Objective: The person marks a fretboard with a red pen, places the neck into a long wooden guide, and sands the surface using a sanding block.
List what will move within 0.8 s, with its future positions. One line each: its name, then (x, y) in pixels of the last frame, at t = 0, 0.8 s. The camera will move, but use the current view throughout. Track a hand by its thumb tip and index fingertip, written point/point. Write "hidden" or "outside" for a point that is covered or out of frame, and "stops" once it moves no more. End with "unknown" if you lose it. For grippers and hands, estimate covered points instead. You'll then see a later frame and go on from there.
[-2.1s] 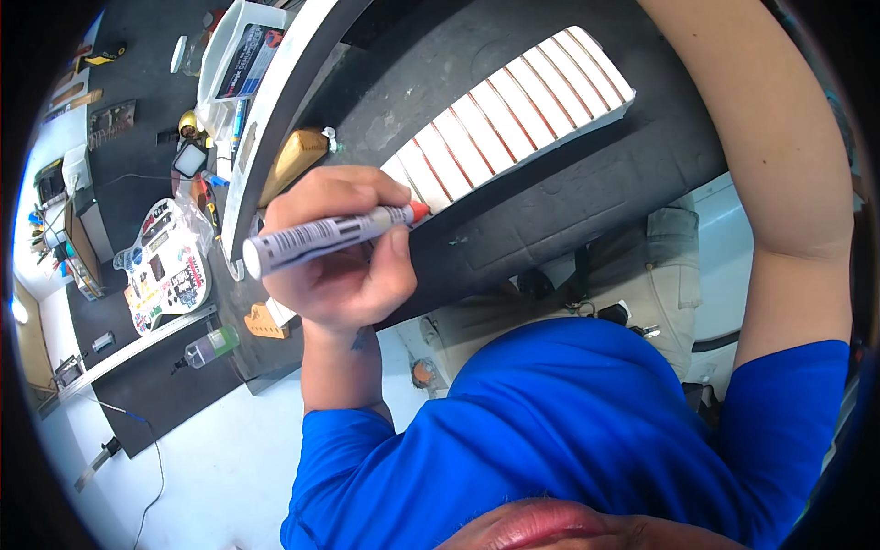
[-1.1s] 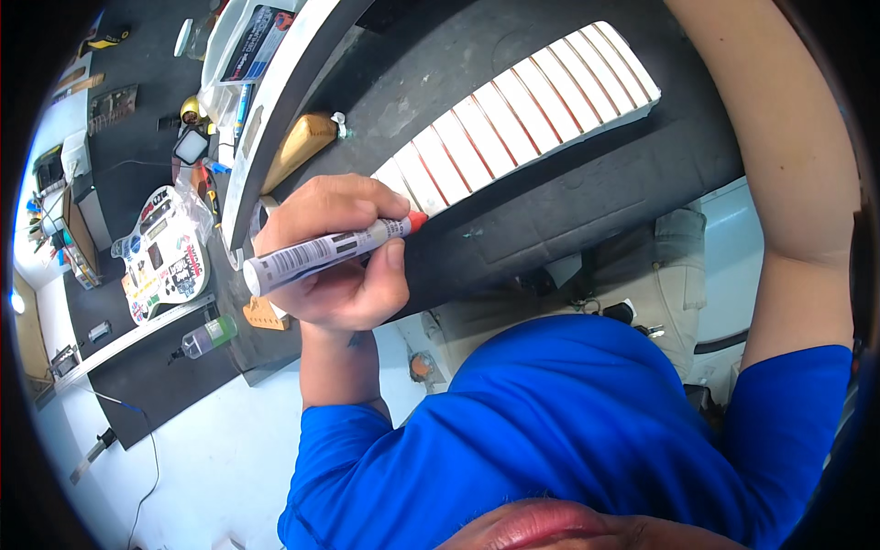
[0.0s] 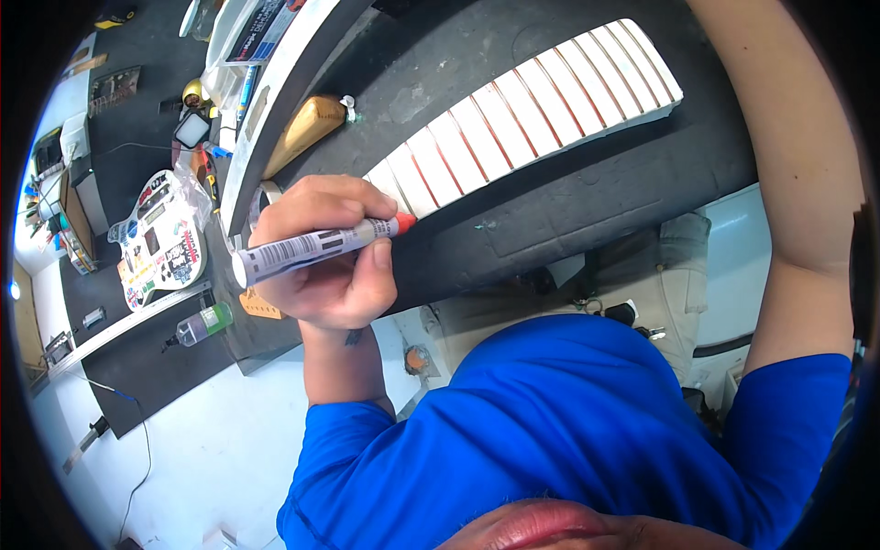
white-barreled red marker pen: (320, 246) (297, 259)
left hand: (385, 232)/(336, 204) (352, 243)/(303, 215)

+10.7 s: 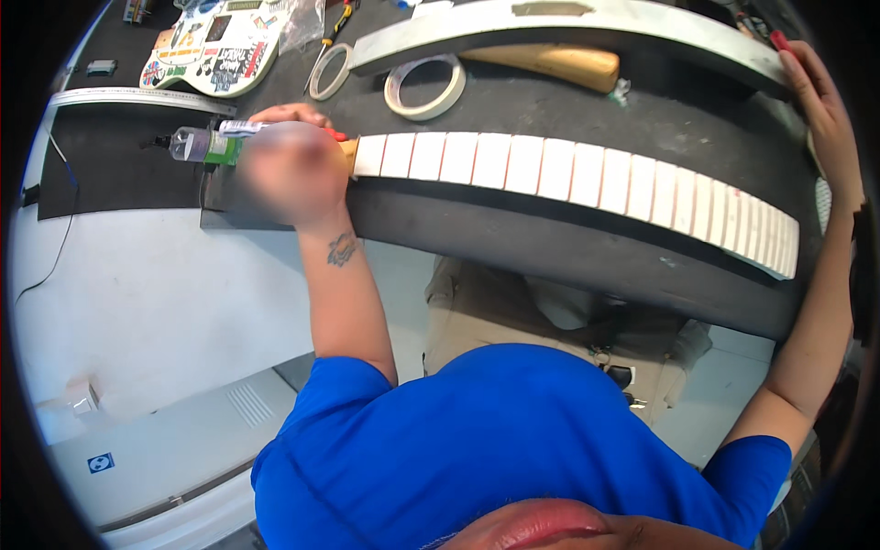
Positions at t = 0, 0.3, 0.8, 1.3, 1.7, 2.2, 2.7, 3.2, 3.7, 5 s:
white-barreled red marker pen: (275, 131) (337, 50) (722, 38) hidden hidden outside outside stops
red marker cap: (780, 41) (738, 75) (739, 102) (749, 102) (742, 21) (708, 2) outside outside stops
left hand: (299, 140)/(285, 114) (319, 63)/(336, 6) (750, 71)/(746, 35) (786, 46)/(773, 30) unknown
right hand: (795, 69)/(782, 47) (751, 109)/(744, 77) (759, 145)/(754, 111) (775, 132)/(734, 137) unknown

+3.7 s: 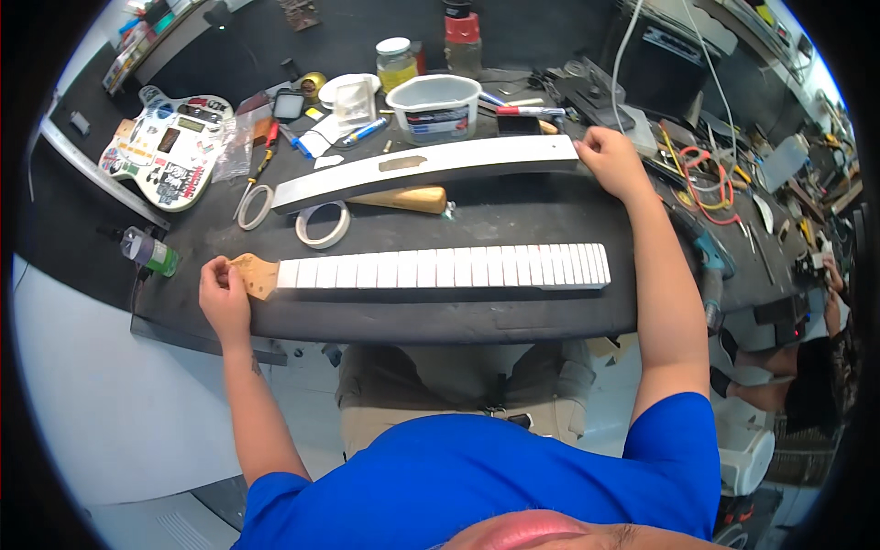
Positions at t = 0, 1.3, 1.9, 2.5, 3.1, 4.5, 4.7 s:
long metal sanding beam: (419, 165) (419, 165) (437, 196) (443, 197) (445, 273) (357, 232) (418, 228)
left hand: (230, 268)/(224, 262) (296, 311)/(280, 272) (368, 203)/(365, 158) (363, 223)/(388, 204) (386, 268)/(403, 240) (336, 263)/(386, 231) (421, 255)/(467, 218)
right hand: (575, 143)/(588, 154) (597, 145)/(598, 148) (560, 486)/(563, 484) (539, 471)/(542, 471) (467, 336)/(465, 333) (439, 306)/(415, 296) (436, 305)/(414, 294)

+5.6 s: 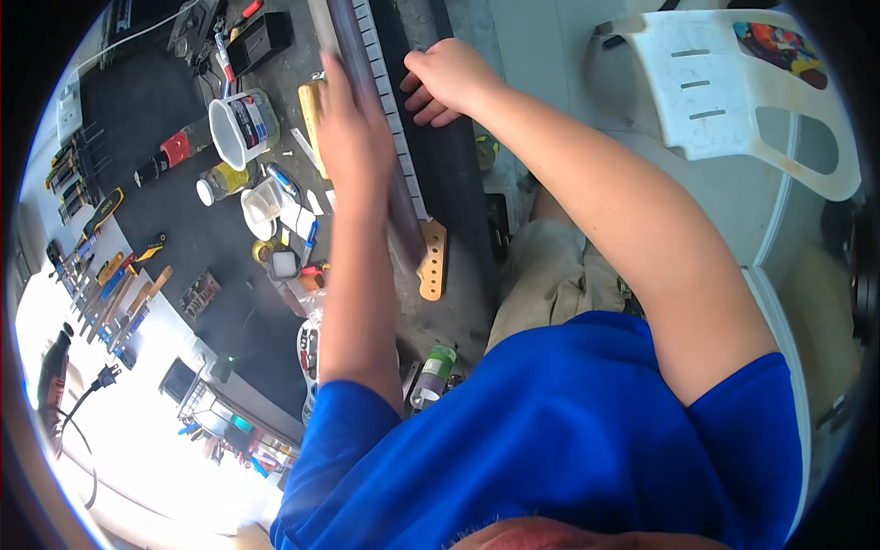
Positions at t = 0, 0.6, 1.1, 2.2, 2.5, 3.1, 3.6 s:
long metal sanding beam: (366, 110) (371, 83) (307, 97) (370, 65) (381, 103) (366, 74) (392, 122)
left hand: (364, 86)/(328, 63) (365, 45)/(333, 29) (308, 82)/(243, 67) (364, 37)/outside (380, 82)/(342, 31) (354, 47)/(328, 5) (396, 122)/(369, 65)
right hand: (411, 64)/(411, 87) (401, 43)/(411, 85) (400, 45)/(411, 89) (400, 48)/(391, 77) (410, 94)/(411, 83) (440, 242)/(484, 150) (452, 227)/(492, 146)

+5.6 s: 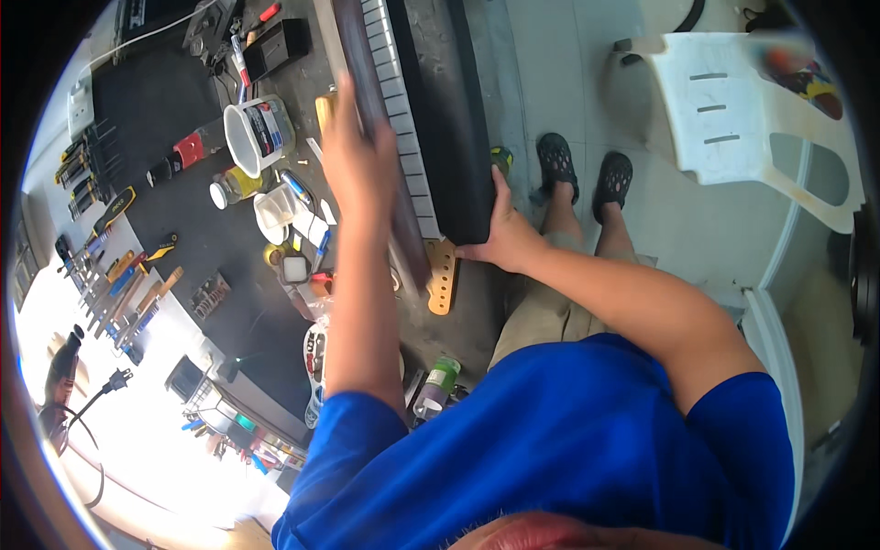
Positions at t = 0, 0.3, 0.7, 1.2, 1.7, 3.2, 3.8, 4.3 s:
long metal sanding beam: (373, 131) (297, 112) (285, 238) (445, 310) (355, 199) (368, 161) (350, 118) (365, 140)
left hand: (351, 101)/(317, 56) (288, 71)/(255, 36) (324, 249)/(254, 232) (432, 333)/(444, 288) (371, 199)/(314, 159) (369, 130)/(327, 86) (345, 87)/(309, 42) (363, 117)/(328, 69)
right hand: (454, 262)/(492, 174) (455, 255)/(490, 172) (482, 338)/(461, 243) (592, 284)/(528, 247) (475, 257)/(509, 170) (452, 258)/(496, 177) (447, 263)/(485, 180) (448, 260)/(488, 179)

